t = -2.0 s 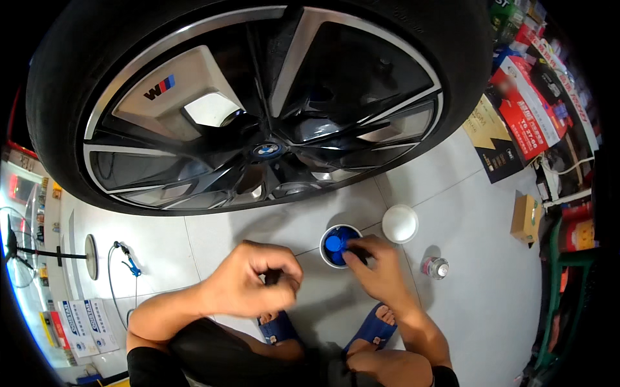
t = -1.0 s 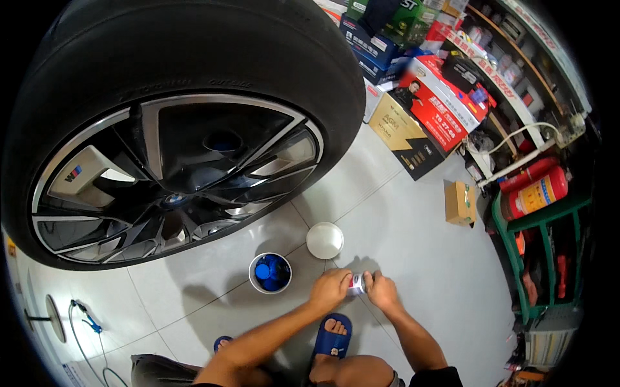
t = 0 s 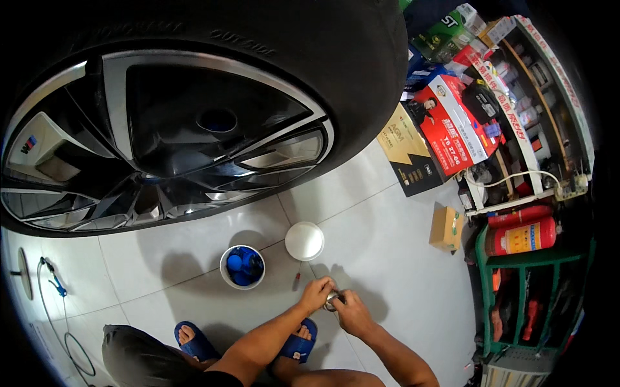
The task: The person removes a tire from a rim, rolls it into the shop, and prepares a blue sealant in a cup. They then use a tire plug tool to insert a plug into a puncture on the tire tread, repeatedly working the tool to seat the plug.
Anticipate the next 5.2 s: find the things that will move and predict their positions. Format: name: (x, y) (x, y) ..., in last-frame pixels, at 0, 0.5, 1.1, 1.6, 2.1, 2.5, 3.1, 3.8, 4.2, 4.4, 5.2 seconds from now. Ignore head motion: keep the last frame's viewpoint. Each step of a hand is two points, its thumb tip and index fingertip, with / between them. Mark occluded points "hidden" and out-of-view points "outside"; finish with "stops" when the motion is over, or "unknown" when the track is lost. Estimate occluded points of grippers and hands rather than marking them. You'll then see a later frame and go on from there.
car wheel with black tire: (194, 116) (194, 116) (194, 116) (194, 116) (217, 119) (225, 165) (217, 195) (237, 187) (248, 171) (253, 168) (279, 205)
can cap with applicator brush: (336, 300) (338, 293) (345, 316) (349, 314) (352, 312) (351, 327) (356, 330) (362, 326) (360, 322) (361, 320) (354, 323)
left hand: (332, 283)/(332, 286) (334, 278)/(335, 282) (306, 275)/(309, 276) unknown
right hand: (331, 310)/(336, 298) (341, 304)/(334, 296) (343, 317)/(344, 304) (355, 312)/(357, 303) (354, 314)/(362, 306) (354, 326)/(359, 320) (347, 329)/(357, 321) (360, 324)/(370, 317) (362, 315)/(370, 309) (362, 314)/(370, 307) (361, 328)/(371, 321)

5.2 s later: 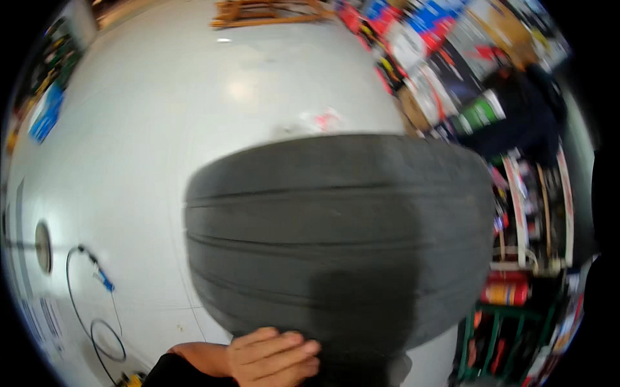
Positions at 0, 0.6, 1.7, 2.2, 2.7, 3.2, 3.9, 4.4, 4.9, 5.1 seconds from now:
car wheel with black tire: (339, 242) (372, 212) (359, 218) (335, 214) (299, 232) (264, 237) (268, 209) (278, 211) (230, 238) (204, 242)
can cap with applicator brush: (383, 328) (380, 329) (365, 317) (382, 316) (382, 316) (382, 316) (361, 313) (376, 320) (464, 335) (485, 365)
left hand: (301, 366)/(305, 366) (218, 328)/(218, 311) (169, 350)/(166, 321) (162, 326)/(158, 312) (97, 300)/(101, 289) (103, 326)/(105, 311) (69, 255)/(71, 231) (78, 278)/(80, 253) (122, 305)/(121, 302) (116, 307)/(115, 304)
right hand: (383, 332)/(389, 327) (373, 331)/(381, 326) (359, 323)/(368, 317) (456, 255)/(458, 239) (416, 297)/(425, 249) (414, 291)/(435, 271) (355, 317)/(364, 311) (372, 321)/(379, 316) (462, 339)/(471, 314) (485, 353)/(498, 295)

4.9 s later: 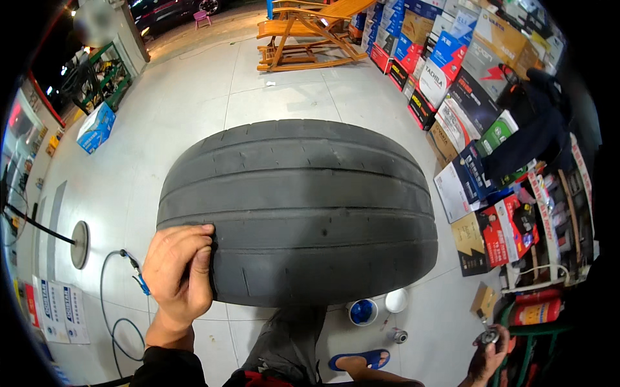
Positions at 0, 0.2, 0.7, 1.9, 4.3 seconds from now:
car wheel with black tire: (298, 213) (277, 212) (240, 199) hidden (276, 206)
can cap with applicator brush: (488, 336) (491, 297) (301, 181) (296, 191) (400, 335)
left hand: (204, 245)/(206, 243) (196, 249)/(196, 246) (182, 251)/(179, 244) unknown
right hand: (488, 346)/(498, 324) (501, 319)/(510, 274) (388, 244)/(411, 207) (397, 264)/(430, 213) (367, 321)/(371, 320)

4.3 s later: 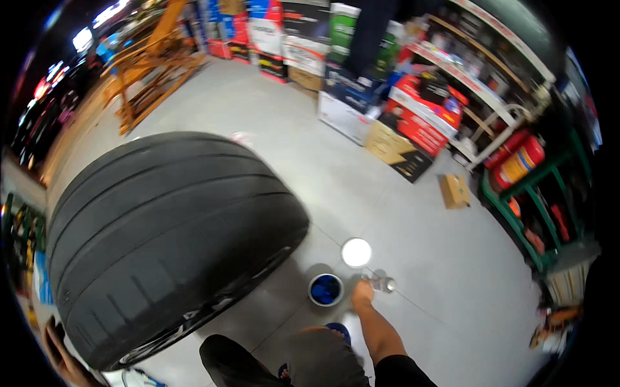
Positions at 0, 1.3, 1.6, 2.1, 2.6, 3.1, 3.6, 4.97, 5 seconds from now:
car wheel with black tire: (170, 247) (83, 282) (81, 279) (77, 287) (69, 288) (71, 284) (73, 281) stops
red-handled screwdriver: (362, 279) (79, 249) (67, 257) (40, 289) (27, 278) (32, 273) (33, 269) (35, 261) (38, 265)
left hand: (48, 332)/(44, 320) (78, 322)/(73, 320) (76, 319)/(72, 316) (84, 328)/(74, 321) (78, 325)/(72, 322) (78, 324)/(73, 323) (78, 325)/(75, 324) (69, 322)/(74, 325) (68, 323)/(73, 326)
right hand: (359, 288)/(363, 284) (63, 245)/(83, 222) (47, 254)/(74, 233) (44, 311)/(37, 285) unknown

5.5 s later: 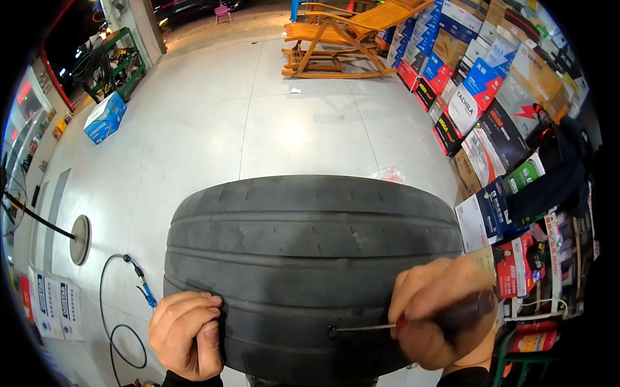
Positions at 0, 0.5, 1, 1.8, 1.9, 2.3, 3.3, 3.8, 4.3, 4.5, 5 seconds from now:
red-handled screwdriver: (402, 326) (402, 324) (411, 328) (402, 330) (407, 322) (401, 334) (405, 336) (405, 323) (406, 333) (425, 331) (454, 305)
left hand: (219, 321)/(215, 314) (221, 320)/(215, 313) (221, 320)/(215, 313) (219, 321)/(214, 315) (220, 321)/(215, 315) (222, 322)/(215, 315) (226, 320)/(219, 313) (222, 320)/(215, 313) (217, 319)/(214, 310) (224, 322)/(217, 312) (175, 313)/(179, 302)
right hand: (392, 332)/(415, 310) (385, 342)/(409, 316) (388, 348)/(413, 324) (385, 346)/(413, 312) (391, 349)/(421, 312) (382, 357)/(407, 328) (394, 357)/(420, 324) (384, 343)/(415, 308) (386, 361)/(415, 326) (407, 360)/(435, 327) (481, 298)/(472, 270)

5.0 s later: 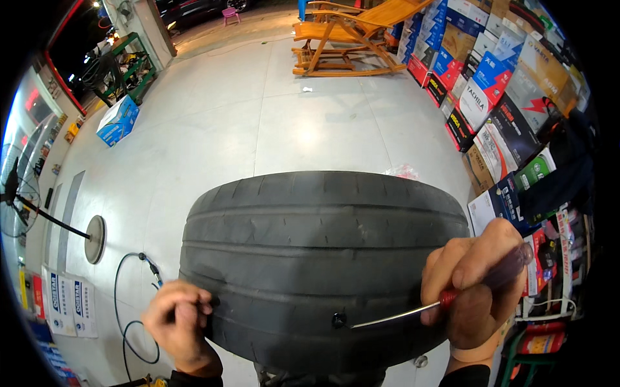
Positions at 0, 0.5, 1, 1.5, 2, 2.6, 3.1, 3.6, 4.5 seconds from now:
car wheel with black tire: (325, 271) (335, 274) (336, 270) (318, 272) (315, 279) (284, 283) (273, 282) (278, 279) (271, 279)
red-handled screwdriver: (447, 300) (465, 262) (400, 249) (390, 261) (408, 328) (366, 349) (394, 346) (377, 365) (415, 366)
left hand: (187, 304)/(191, 294) (169, 257)/(180, 251) (153, 244)/(171, 247) (157, 249)/(164, 230) (152, 264)/(177, 261) (165, 288)/(200, 282) (173, 286)/(198, 270) (181, 279)/(190, 253) (195, 299)/(197, 283)
right hand: (471, 294)/(468, 266) (484, 253)/(459, 238) (397, 228)/(397, 236) (395, 235)/(395, 244) (395, 332)/(418, 323) (351, 369)/(393, 337) (400, 379)/(430, 323) outside/(388, 367) outside/(428, 355)

